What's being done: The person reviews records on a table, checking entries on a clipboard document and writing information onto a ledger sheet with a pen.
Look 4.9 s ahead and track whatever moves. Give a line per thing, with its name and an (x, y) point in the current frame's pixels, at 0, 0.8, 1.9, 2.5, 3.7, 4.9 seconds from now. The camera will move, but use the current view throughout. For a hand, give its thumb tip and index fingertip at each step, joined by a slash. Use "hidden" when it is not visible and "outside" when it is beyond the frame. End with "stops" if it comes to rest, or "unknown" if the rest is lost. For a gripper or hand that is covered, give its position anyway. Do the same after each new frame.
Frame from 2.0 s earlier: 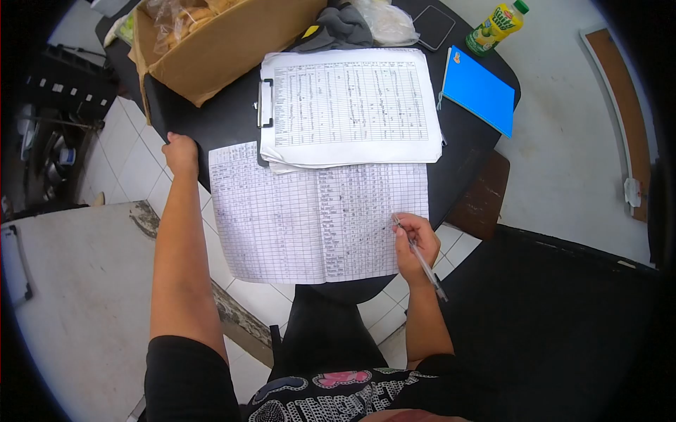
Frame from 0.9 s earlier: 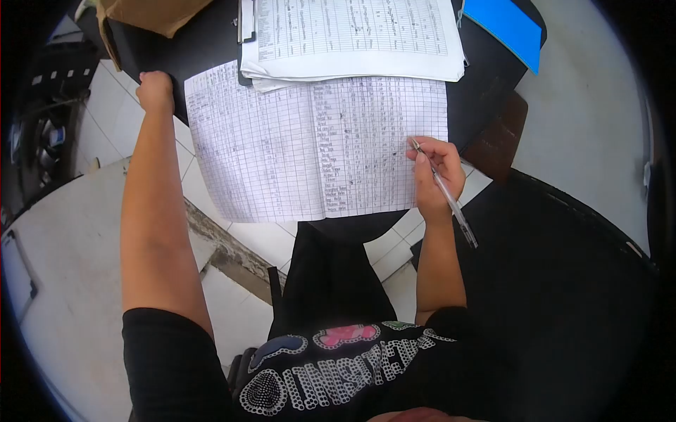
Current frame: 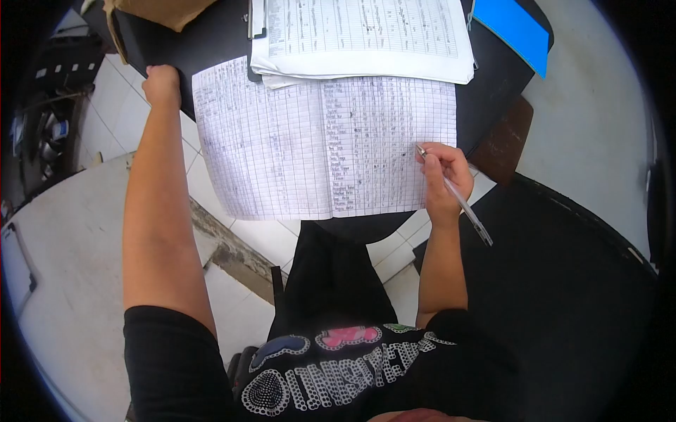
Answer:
clear ballpoint pen: (455, 194) (464, 188) hidden hidden hidden (470, 194)
right hand: (429, 155)/(427, 151) (442, 150)/(432, 155) unknown

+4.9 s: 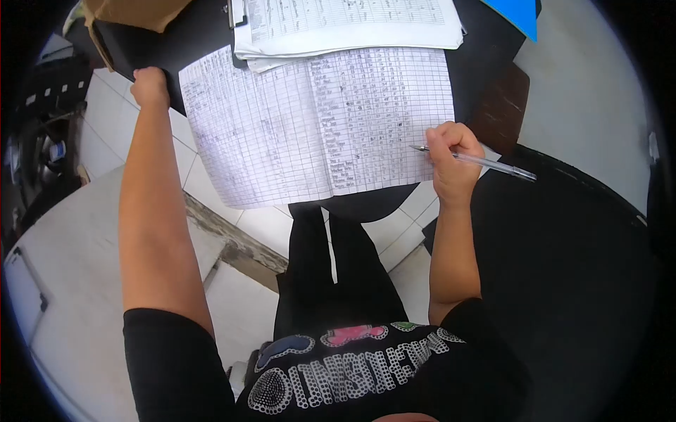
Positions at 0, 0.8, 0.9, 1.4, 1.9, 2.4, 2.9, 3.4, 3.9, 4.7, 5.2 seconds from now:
clear ballpoint pen: (474, 160) (472, 161) (470, 160) (463, 158) (465, 157) (461, 157) (469, 152) (465, 156) stops
right hand: (427, 134)/(441, 151) (429, 126)/(438, 147) (425, 123)/(434, 144) (420, 122)/(430, 143) (420, 122)/(431, 142) (420, 122)/(430, 143) (428, 118)/(433, 139) (437, 113)/(435, 115) stops

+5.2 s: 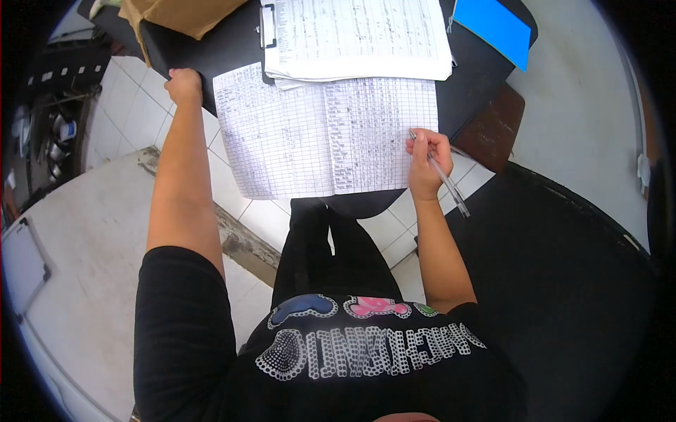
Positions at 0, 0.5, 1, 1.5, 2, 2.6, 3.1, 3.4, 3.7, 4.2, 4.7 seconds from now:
right hand: (419, 135)/(419, 134) (419, 136)/(418, 135) (419, 136)/(418, 135) (418, 136)/(417, 135) (418, 136)/(416, 136) (416, 136)/(416, 135) (420, 137)/(417, 135) (417, 137)/(416, 135) (428, 142)/(418, 141) stops

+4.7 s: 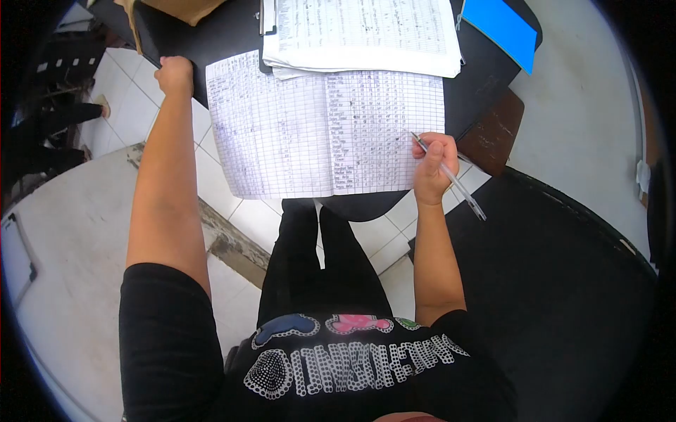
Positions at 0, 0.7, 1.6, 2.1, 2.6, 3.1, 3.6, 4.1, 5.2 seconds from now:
clear ballpoint pen: (449, 174) (448, 175) hidden (353, 81) (314, 75) (309, 78) (306, 74) (300, 68) (303, 67)

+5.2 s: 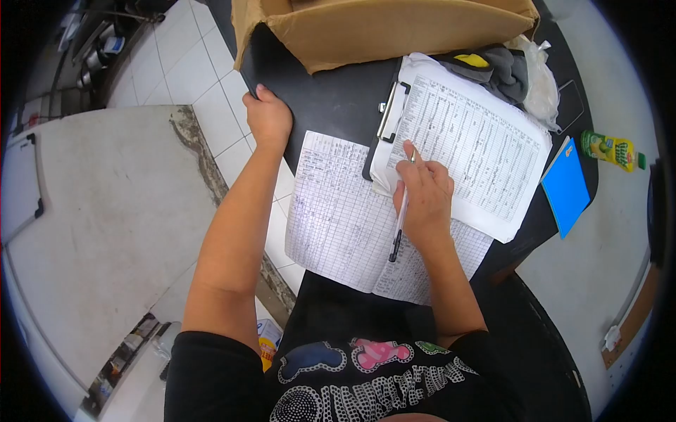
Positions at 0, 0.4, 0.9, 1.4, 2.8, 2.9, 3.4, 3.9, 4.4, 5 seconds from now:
clear ballpoint pen: (405, 205) (406, 207) (423, 211) (442, 219) (464, 225) stops
right hand: (404, 187)/(403, 171) (406, 188)/(406, 171) (425, 194)/(426, 176) (444, 201)/(449, 186) (467, 209)/(473, 194) (467, 209)/(473, 194) (468, 207)/(474, 195) (472, 209)/(480, 198) stops

